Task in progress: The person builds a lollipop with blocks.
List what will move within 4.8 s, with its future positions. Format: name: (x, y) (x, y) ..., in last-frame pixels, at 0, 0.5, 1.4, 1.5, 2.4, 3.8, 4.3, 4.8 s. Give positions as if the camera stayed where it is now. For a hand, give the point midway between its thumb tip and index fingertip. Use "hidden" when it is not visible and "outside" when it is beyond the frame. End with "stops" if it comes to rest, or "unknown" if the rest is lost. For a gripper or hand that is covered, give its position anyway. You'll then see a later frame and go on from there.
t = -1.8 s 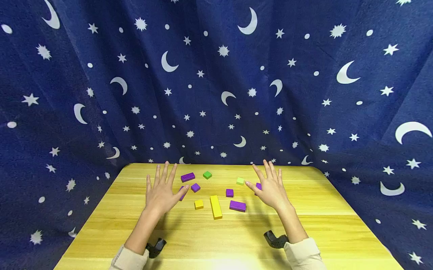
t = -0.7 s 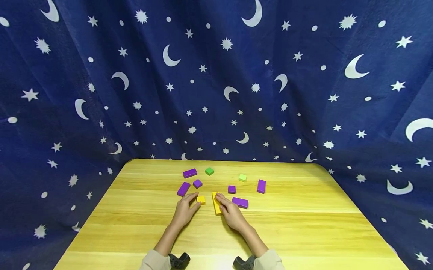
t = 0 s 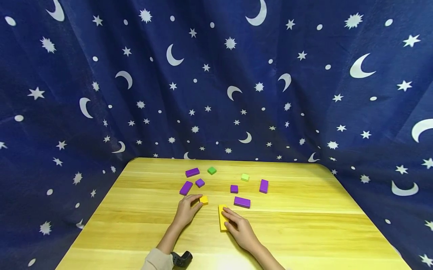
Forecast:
long yellow block: (224, 218) (224, 232) stops
small yellow square block: (204, 200) (205, 201) (222, 209) (222, 210) (224, 213) stops
purple rectangular block: (186, 188) (186, 188) (186, 188) (186, 188) (186, 188) (186, 187) (211, 199) (221, 207)
left hand: (206, 202) (207, 202) (223, 210) (224, 211) (226, 214) (188, 192) (210, 202) (219, 208)
right hand: (227, 220) (228, 235) (229, 239) (229, 239) (228, 239) (230, 226) stops

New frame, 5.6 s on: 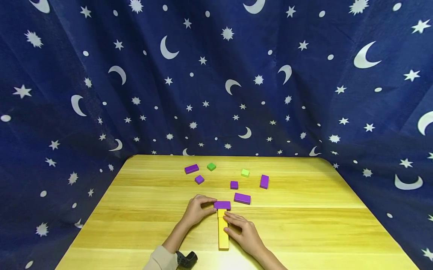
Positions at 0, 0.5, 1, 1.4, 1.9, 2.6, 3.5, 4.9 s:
small light purple square block: (200, 179) (200, 179) (200, 179) (200, 179) (200, 179) (212, 186) (217, 196) (218, 198)
left hand: (221, 208) (221, 208) (221, 207) (220, 206) (200, 179) (214, 187) (218, 194) (220, 193)

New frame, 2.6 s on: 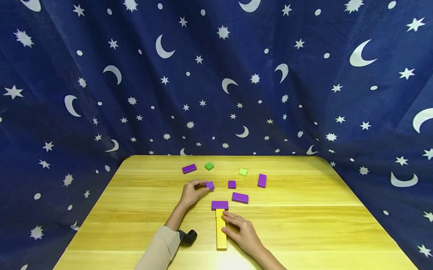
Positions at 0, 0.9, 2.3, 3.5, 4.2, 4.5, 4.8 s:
small light purple square block: (210, 185) (214, 195) stops
small green square block: (209, 167) (209, 167) (209, 167) (209, 166) (217, 174) (219, 183) (224, 193)
left hand: (211, 187) (216, 194) (218, 192) (212, 166) (219, 176) (222, 185) (226, 195)

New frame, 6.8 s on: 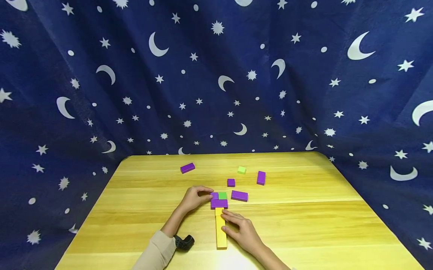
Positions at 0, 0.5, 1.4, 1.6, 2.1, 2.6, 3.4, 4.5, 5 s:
purple rectangular block: (187, 167) (187, 167) (187, 168) (188, 170) (197, 188) (198, 194) (199, 194) (205, 192) (205, 193)
left hand: (217, 196) (212, 188) (188, 170) (190, 173) (199, 192) (202, 197) (202, 195) (209, 194) (209, 194)

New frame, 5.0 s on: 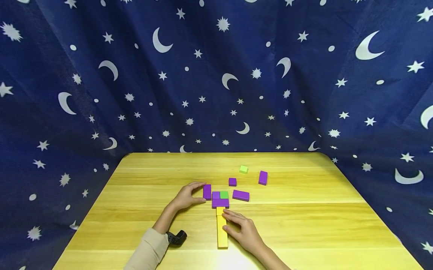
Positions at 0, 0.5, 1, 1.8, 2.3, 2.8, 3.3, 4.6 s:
small dark purple square block: (233, 181) (233, 181) (233, 181) (233, 181) (233, 181) (233, 181) (232, 183) (217, 188)

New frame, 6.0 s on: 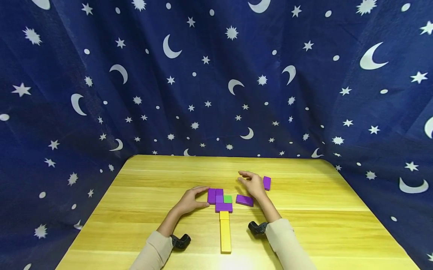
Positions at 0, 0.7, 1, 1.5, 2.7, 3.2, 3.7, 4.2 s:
small pale lime square block: hidden (247, 174) (247, 174) (245, 177) (228, 191) stops
right hand: (243, 177) (254, 173) (253, 175) (252, 178) (233, 192) stops

